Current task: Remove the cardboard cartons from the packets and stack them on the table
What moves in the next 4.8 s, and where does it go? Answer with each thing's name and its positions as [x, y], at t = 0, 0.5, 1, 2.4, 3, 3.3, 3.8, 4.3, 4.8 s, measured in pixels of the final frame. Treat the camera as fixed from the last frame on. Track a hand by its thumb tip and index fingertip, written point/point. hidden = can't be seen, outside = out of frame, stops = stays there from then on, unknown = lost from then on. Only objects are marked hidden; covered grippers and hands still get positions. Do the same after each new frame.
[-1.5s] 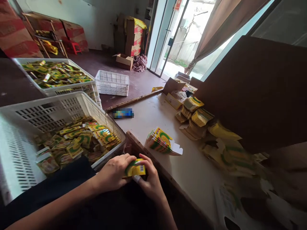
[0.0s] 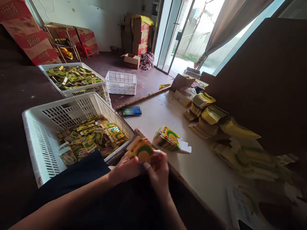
yellow and green cardboard carton: [142, 150] [130, 151] [146, 162] [143, 166] [137, 157] hidden hidden hidden hidden
black smartphone: [131, 112] [131, 112] [131, 112] [131, 112] [131, 112] [131, 112] [135, 111] [134, 113] [136, 117]
right hand: [146, 161]/[154, 153] [127, 169]/[133, 159] [154, 162]/[150, 165] [144, 171]/[139, 171] [141, 165]/[143, 150] [168, 160]/[167, 154] [173, 162]/[176, 155] stops

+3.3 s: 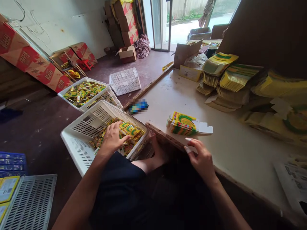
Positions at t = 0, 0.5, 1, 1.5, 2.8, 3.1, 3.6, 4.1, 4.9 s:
black smartphone: [139, 107] [141, 105] [141, 108] [144, 111] stops
left hand: [128, 134]/[122, 121] [140, 112]/[136, 102] [143, 111]/[135, 101] [145, 110]/[135, 105] [135, 119]/[140, 106] [137, 117]/[141, 105] [137, 117]/[144, 109] [135, 117]/[141, 106] [137, 109]/[141, 99]
right hand: [186, 147]/[183, 141] [193, 148]/[194, 139] [192, 148]/[193, 140] stops

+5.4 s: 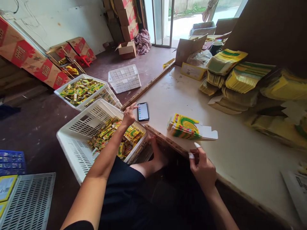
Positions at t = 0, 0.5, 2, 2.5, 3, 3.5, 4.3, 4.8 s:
left hand: [133, 115]/[137, 102] [136, 106]/[137, 103] [143, 111]/[145, 112] [139, 108]/[140, 107] [138, 107]/[140, 107] [139, 107]/[139, 104] [135, 106]/[134, 100] [135, 106]/[135, 100]

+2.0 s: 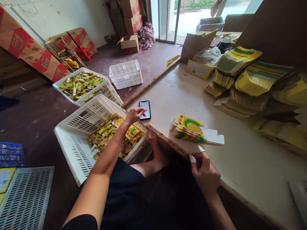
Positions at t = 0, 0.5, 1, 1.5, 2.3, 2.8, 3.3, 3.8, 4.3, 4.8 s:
left hand: [145, 110]/[146, 111] [140, 107]/[141, 105] [140, 105]/[142, 105] [141, 106]/[141, 102] [137, 104]/[136, 97] [137, 104]/[136, 97] [136, 104]/[136, 98] [137, 106]/[136, 99] [140, 106]/[140, 99] [141, 105]/[140, 100]

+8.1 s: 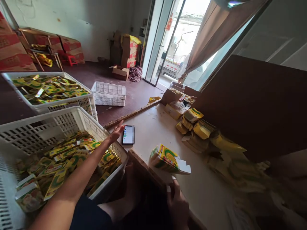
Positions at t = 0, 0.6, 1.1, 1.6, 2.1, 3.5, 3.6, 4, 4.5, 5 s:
left hand: [124, 124]/[125, 120] [121, 123]/[122, 120] [126, 128]/[128, 134] [126, 128]/[128, 129] [128, 135]/[128, 139] [124, 128]/[125, 123] [124, 127]/[125, 123] unknown

